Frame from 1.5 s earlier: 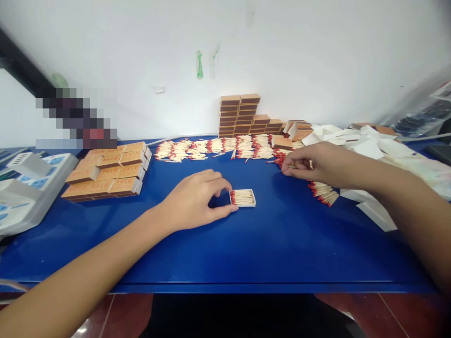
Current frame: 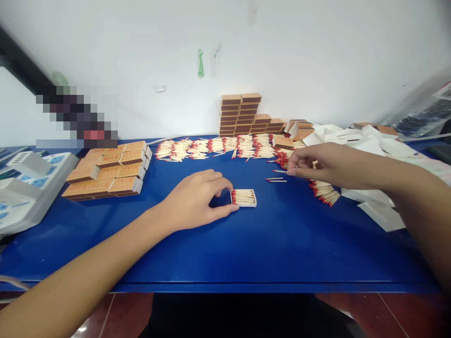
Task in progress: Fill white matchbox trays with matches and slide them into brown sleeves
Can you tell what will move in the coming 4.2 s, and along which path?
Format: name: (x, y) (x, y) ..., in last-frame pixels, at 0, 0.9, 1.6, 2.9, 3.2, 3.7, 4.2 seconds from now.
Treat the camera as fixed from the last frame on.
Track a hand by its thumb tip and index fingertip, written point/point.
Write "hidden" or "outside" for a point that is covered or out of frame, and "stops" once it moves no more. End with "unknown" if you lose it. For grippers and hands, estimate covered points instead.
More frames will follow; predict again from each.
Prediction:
white matchbox tray: (244, 198) (245, 198) (248, 199) (247, 198) (245, 198) (240, 190) (235, 173)
brown matchbox sleeve: (283, 143) (283, 143) (283, 143) (283, 143) (283, 143) (284, 137) (271, 155)
pinch of red-tipped matches: (281, 172) (257, 188) (248, 194) hidden hidden hidden hidden
left hand: (236, 206)/(231, 197) (238, 207)/(234, 195) (242, 209)/(235, 196) (241, 209)/(233, 196) (237, 211)/(235, 193) (231, 201)/(229, 190) (227, 185)/(225, 176)
right hand: (282, 173)/(293, 177) (262, 187)/(270, 191) (256, 198)/(263, 203) (252, 199)/(243, 205) (270, 164)/(266, 170) (285, 142)/(280, 135) (272, 161)/(264, 145)

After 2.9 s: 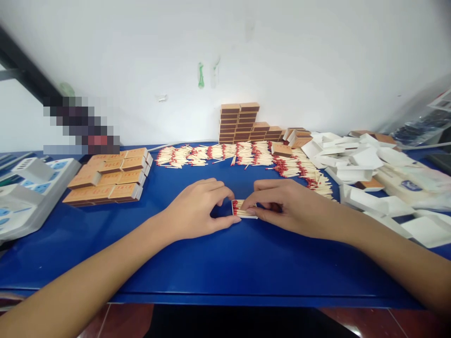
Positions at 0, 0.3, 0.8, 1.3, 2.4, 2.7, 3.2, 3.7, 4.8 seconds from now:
white matchbox tray: (245, 208) (243, 208) (237, 200) (233, 184) (234, 188) (232, 199) hidden hidden hidden
brown matchbox sleeve: (282, 149) (282, 149) (282, 147) (268, 165) (253, 184) (243, 194) (233, 200) (225, 194) (99, 177)
left hand: (239, 220)/(232, 205) (235, 221)/(233, 203) (229, 212)/(227, 200) (225, 195)/(223, 186) (229, 200)/(231, 182) (239, 216)/(238, 188) (240, 221)/(226, 199) (222, 204)/(219, 190) (85, 168)/(85, 166)
right hand: (249, 209)/(241, 215) (267, 175)/(264, 180) (283, 152)/(278, 144) (270, 171)/(261, 155) (257, 191)/(248, 181) (251, 197)/(234, 183) (249, 215)/(223, 181) (245, 211)/(230, 180) (263, 198)/(249, 194)

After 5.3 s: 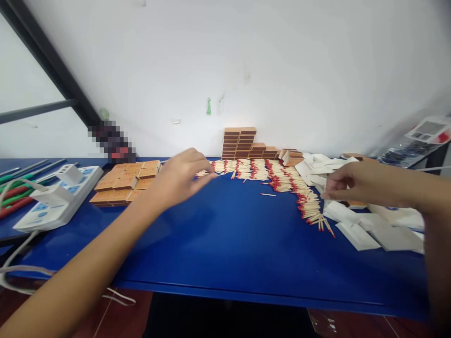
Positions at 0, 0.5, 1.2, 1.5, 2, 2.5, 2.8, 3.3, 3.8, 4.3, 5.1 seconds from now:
white matchbox tray: (313, 191) (298, 190) (255, 221) (255, 221) (255, 221) (255, 220) (251, 215) (246, 211) (243, 208) (238, 207) (239, 209)
pinch of red-tipped matches: hidden hidden (320, 220) (312, 216) (298, 199) (299, 197) (291, 196) (288, 197) (261, 197) (239, 208) (240, 214)
left hand: (213, 174)/(210, 178) (233, 202)/(232, 196) (252, 238)/(250, 206) (248, 232)/(248, 204) (250, 235)/(249, 206) (254, 235)/(247, 215) (246, 225)/(242, 212) (242, 219)/(239, 209) (238, 217)/(236, 206) stops

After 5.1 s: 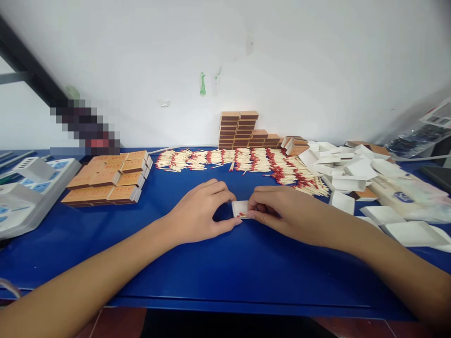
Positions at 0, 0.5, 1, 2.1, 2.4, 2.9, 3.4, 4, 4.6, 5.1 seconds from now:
pinch of red-tipped matches: hidden hidden hidden hidden hidden hidden (299, 193) (251, 210) hidden hidden
right hand: (248, 211)/(255, 219) (248, 211)/(249, 217) (243, 210)/(243, 216) (244, 209)/(250, 214) (264, 183)/(268, 188) (300, 177)/(303, 185) (303, 192)/(311, 200) (258, 207)/(263, 212) (290, 184)/(297, 190) (300, 190)/(312, 197)

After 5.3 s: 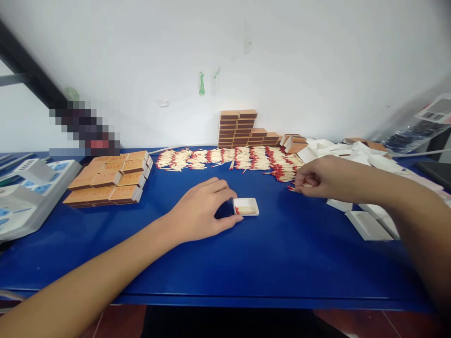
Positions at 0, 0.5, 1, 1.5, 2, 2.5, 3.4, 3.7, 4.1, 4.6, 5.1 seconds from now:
pinch of red-tipped matches: (296, 190) (264, 204) (250, 208) hidden hidden hidden hidden hidden hidden hidden hidden
pinch of red-tipped matches: hidden hidden hidden (296, 191) (255, 205) hidden hidden hidden hidden hidden hidden
pinch of red-tipped matches: hidden hidden hidden hidden hidden hidden (300, 196) (268, 200) (251, 208) hidden hidden
right hand: (299, 190)/(308, 194) (269, 205)/(273, 208) (259, 200)/(268, 206) (295, 194)/(309, 197) (260, 203)/(267, 208) unknown

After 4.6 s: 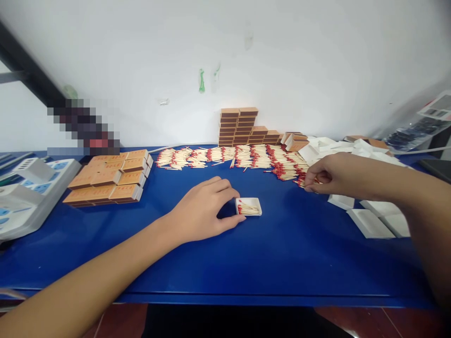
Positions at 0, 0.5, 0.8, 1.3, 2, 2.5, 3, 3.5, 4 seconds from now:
pinch of red-tipped matches: hidden hidden (304, 187) (302, 190) (252, 206) hidden hidden hidden hidden
right hand: (305, 190)/(320, 191) (308, 190)/(316, 193) (305, 190)/(311, 192) (305, 193)/(316, 194) (262, 197)/(267, 204) (312, 181)/(326, 180) (303, 184)/(314, 189) (301, 190)/(307, 193) (289, 188)/(299, 191)

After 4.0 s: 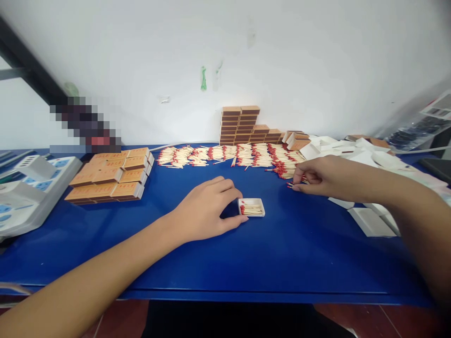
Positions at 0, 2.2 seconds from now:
pinch of red-tipped matches: (296, 187) (311, 193)
right hand: (292, 186)/(302, 189) (317, 189)/(326, 192)

